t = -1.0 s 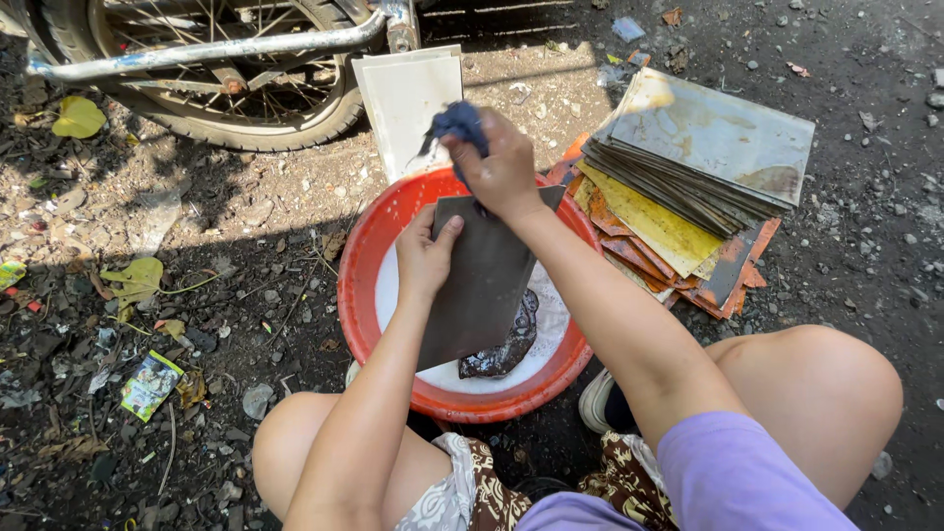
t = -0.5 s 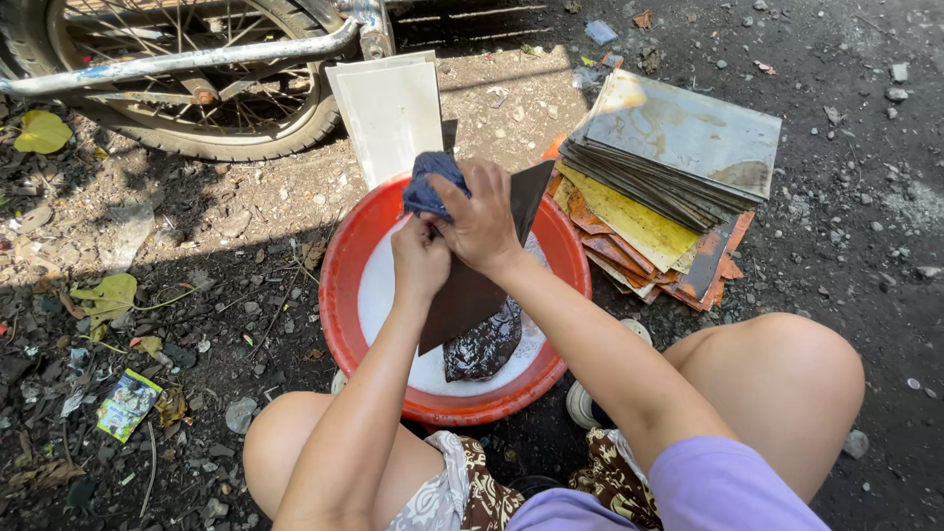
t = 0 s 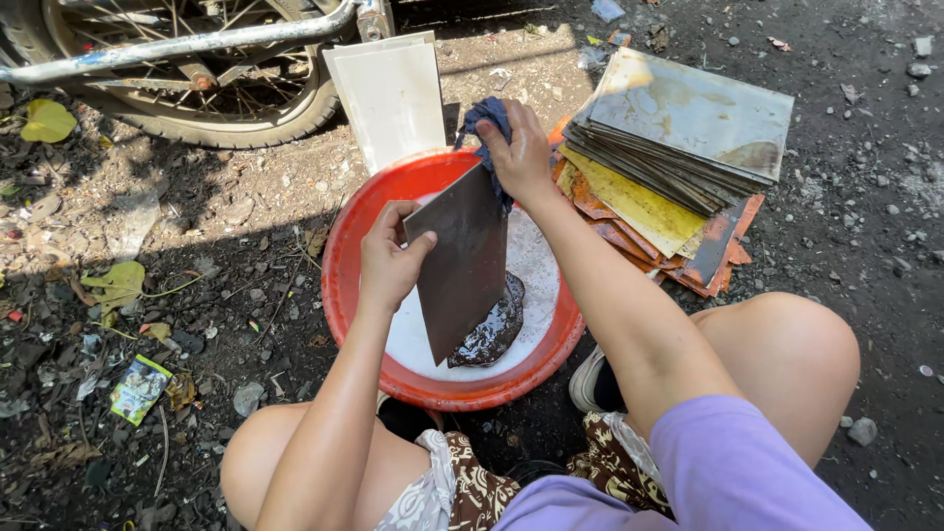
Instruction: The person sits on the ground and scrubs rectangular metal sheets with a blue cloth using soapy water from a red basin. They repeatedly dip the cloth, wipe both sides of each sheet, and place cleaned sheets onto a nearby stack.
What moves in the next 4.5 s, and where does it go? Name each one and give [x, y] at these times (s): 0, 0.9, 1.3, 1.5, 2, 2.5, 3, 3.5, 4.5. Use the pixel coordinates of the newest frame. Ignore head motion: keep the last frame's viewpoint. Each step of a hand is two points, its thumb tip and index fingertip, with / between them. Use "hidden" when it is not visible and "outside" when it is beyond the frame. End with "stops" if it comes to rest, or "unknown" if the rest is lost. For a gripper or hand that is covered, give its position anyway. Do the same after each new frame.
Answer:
dark gray metal sheet: [460, 263] [442, 256] [436, 261] [423, 245] [431, 247] [431, 239] [424, 237] [430, 231] [421, 248]
blue cloth: [488, 124] [479, 229] [440, 164] [464, 230] [421, 215] [388, 196] [423, 198] [486, 226] [402, 265]
left hand: [433, 236]/[424, 212] [421, 258]/[429, 206] [409, 253]/[411, 203] [401, 249]/[402, 199] [398, 252]/[396, 206] [383, 246]/[372, 205] [389, 242]/[380, 205] [389, 238]/[380, 206] [371, 228]/[379, 215]
right hand: [483, 127]/[498, 109] [471, 240]/[478, 226] [435, 205]/[446, 180] [456, 240]/[468, 219] [416, 250]/[426, 221] [392, 228]/[397, 210] [423, 202]/[429, 194] [484, 228]/[503, 214] [414, 272]/[417, 248]

